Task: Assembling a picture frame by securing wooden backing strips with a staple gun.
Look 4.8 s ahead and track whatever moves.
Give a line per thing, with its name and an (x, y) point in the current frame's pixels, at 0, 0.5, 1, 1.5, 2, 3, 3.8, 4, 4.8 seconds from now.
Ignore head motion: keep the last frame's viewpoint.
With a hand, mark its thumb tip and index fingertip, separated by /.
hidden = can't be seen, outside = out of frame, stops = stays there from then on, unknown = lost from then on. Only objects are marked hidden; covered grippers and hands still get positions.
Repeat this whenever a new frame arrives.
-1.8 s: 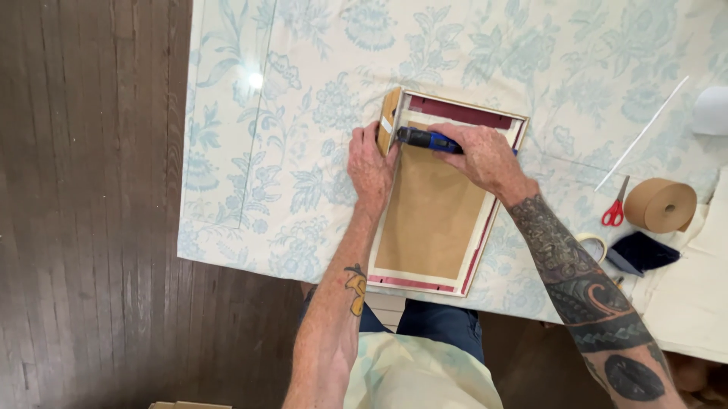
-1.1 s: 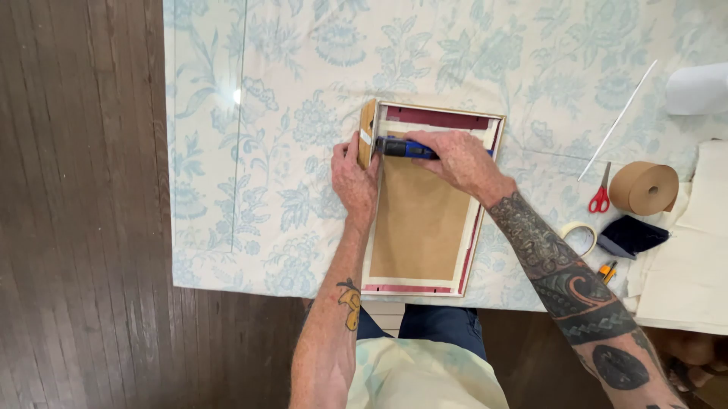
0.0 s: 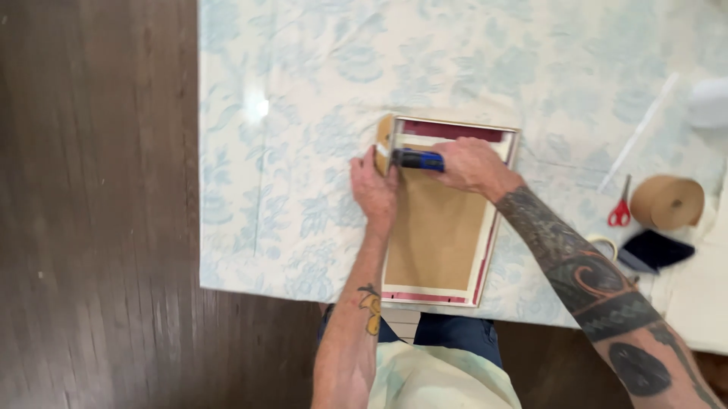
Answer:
blue staple gun: (444, 162) (438, 168) (439, 166) (440, 167) (439, 165) (439, 168) (440, 166) (441, 165) (485, 202)
left hand: (394, 170)/(374, 148) (394, 170)/(376, 155) (394, 169)/(375, 154) (393, 169)/(375, 154) (394, 171)/(376, 155) (394, 170)/(375, 155) (394, 169)/(376, 155) (393, 170)/(376, 156) (392, 156)/(372, 153)
right hand: (425, 172)/(434, 162) (418, 179)/(433, 169) (419, 178)/(436, 167) (420, 179)/(438, 169) (420, 177)/(437, 168) (419, 177)/(440, 169) (419, 178)/(438, 170) (420, 177)/(441, 171) (465, 209)/(492, 211)

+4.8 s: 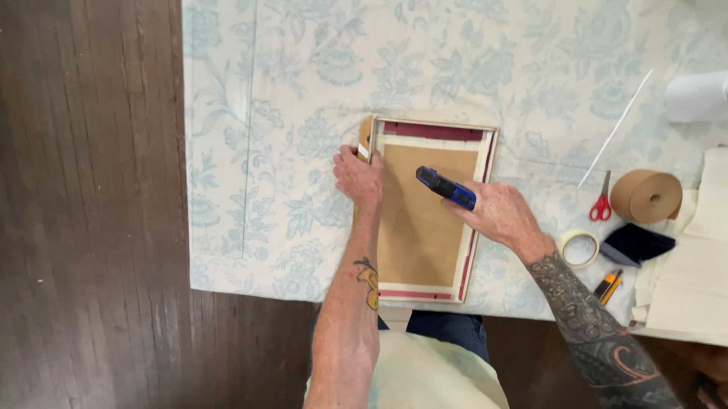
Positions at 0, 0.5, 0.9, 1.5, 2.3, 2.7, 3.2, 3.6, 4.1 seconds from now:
blue staple gun: (463, 199) (426, 232) (413, 234) (409, 232) stops
wooden strip: (363, 170) (361, 174) (361, 181) stops
left hand: (377, 156)/(357, 154) (374, 213)/(351, 185) (369, 233)/(350, 205) (373, 229)/(351, 206) (372, 229)/(351, 208) (373, 230)/(352, 208) (373, 231)/(352, 209) stops
right hand: (443, 205)/(470, 207) (420, 244)/(425, 236) (402, 244)/(411, 236) (400, 241)/(409, 233) (401, 241)/(409, 231) (401, 242)/(407, 232) (401, 242)/(408, 232) (403, 242)/(410, 233) (408, 242)/(415, 231)

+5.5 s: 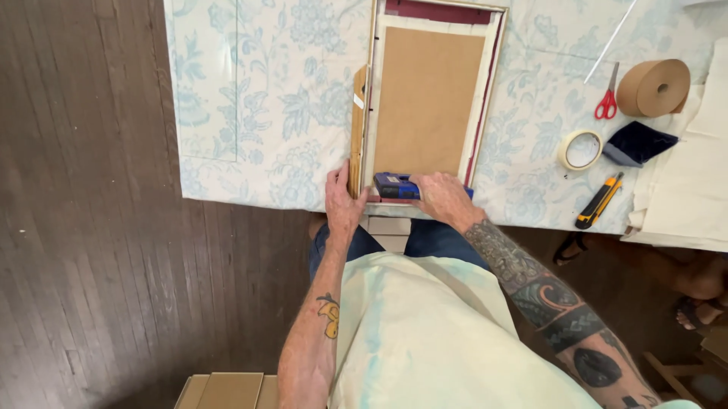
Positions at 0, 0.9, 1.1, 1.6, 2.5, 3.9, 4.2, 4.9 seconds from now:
blue staple gun: (419, 189) (406, 190) (406, 191) (406, 192) (402, 191) (417, 195) (489, 186) (526, 168)
left hand: (367, 190)/(346, 161) (364, 190)/(346, 162) (365, 190)/(346, 162) (365, 191)/(348, 164) (364, 194)/(348, 178) (364, 188)/(349, 178) (363, 184)/(347, 176) (354, 186)/(339, 171)
right hand: (413, 204)/(414, 189) (398, 204)/(400, 188) (399, 204)/(402, 189) (401, 205)/(404, 190) (391, 207)/(403, 195) (408, 213)/(414, 196) (479, 199)/(492, 202) (517, 158)/(525, 170)

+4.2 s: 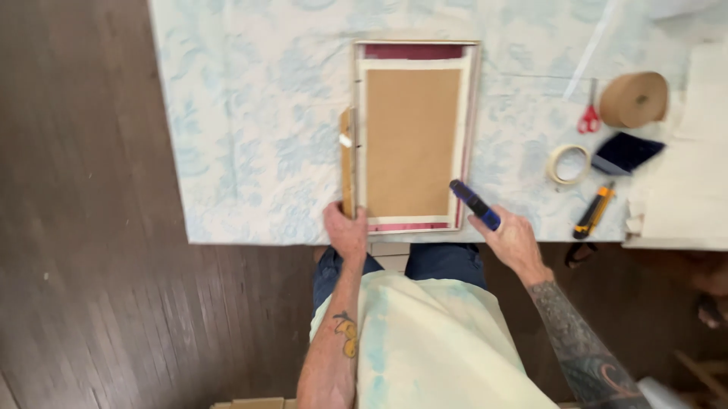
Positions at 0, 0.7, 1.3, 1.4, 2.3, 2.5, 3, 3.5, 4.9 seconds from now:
blue staple gun: (478, 208) (517, 183) (514, 188) (513, 189) (513, 185) (513, 185) (513, 185) (513, 185) (531, 168)
wooden strip: (347, 164) (340, 164) (317, 168) (317, 168) (317, 168) (317, 168) (317, 168) (317, 168) (363, 232)
left hand: (359, 211)/(343, 205) (350, 215)/(334, 201) (355, 220)/(345, 207) (353, 220)/(349, 208) (351, 219)/(347, 219) (348, 226)/(347, 224) (355, 224)/(348, 220) (356, 202)/(348, 190) (381, 223)/(376, 222)
right hand: (469, 221)/(483, 222) (507, 174)/(516, 185) (502, 180)/(519, 179) (503, 181)/(521, 181) (454, 205)/(456, 196) (441, 214)/(445, 206) (433, 205)/(455, 186) (440, 185)/(464, 163) (545, 146)/(555, 146)

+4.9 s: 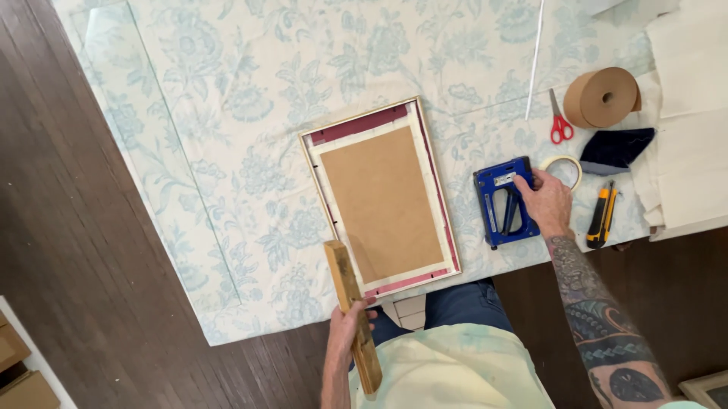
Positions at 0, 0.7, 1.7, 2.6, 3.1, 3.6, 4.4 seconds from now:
blue staple gun: (507, 202) (507, 202) (507, 202) (470, 182) (339, 136) (343, 135) (335, 139)
wooden strip: (353, 316) (358, 313) (371, 112) (287, 182) (294, 174) (297, 178) (298, 169)
picture frame with brown backing: (382, 202) (386, 196) (369, 201) (370, 192) stops
left hand: (367, 303)/(367, 298) (367, 296)/(367, 294) (381, 122)/(370, 109) (296, 184)/(278, 178) (307, 159)/(277, 152) stops
right hand: (515, 177)/(528, 172) (394, 115)/(400, 99) (418, 279)/(421, 264) (466, 196)/(465, 170) (341, 145)/(320, 128) (322, 147)/(313, 136) (325, 156)/(309, 136)

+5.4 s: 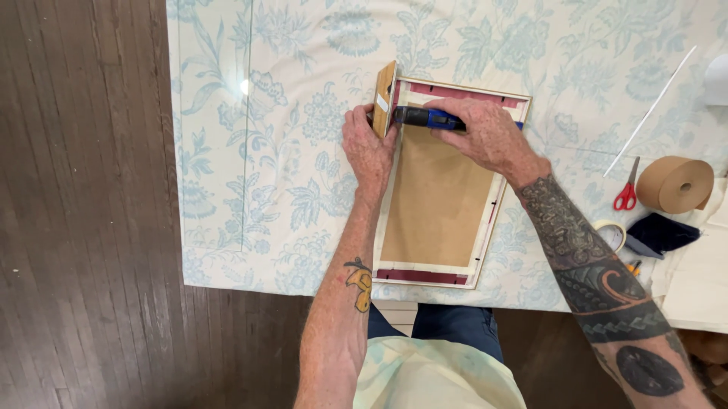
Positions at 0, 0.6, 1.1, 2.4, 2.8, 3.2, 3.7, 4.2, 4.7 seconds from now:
blue staple gun: (457, 120) (450, 127) stops
wooden strip: (380, 134) (372, 146) (371, 144) (371, 148) (369, 147) (372, 142) stops
right hand: (433, 133)/(426, 104) (441, 140)/(435, 117) (441, 140)/(430, 118) (433, 142)/(435, 122) (440, 127)/(433, 125) (442, 147)/(434, 122) (437, 140)/(446, 127) (431, 137)/(449, 133) (437, 138)/(456, 135)

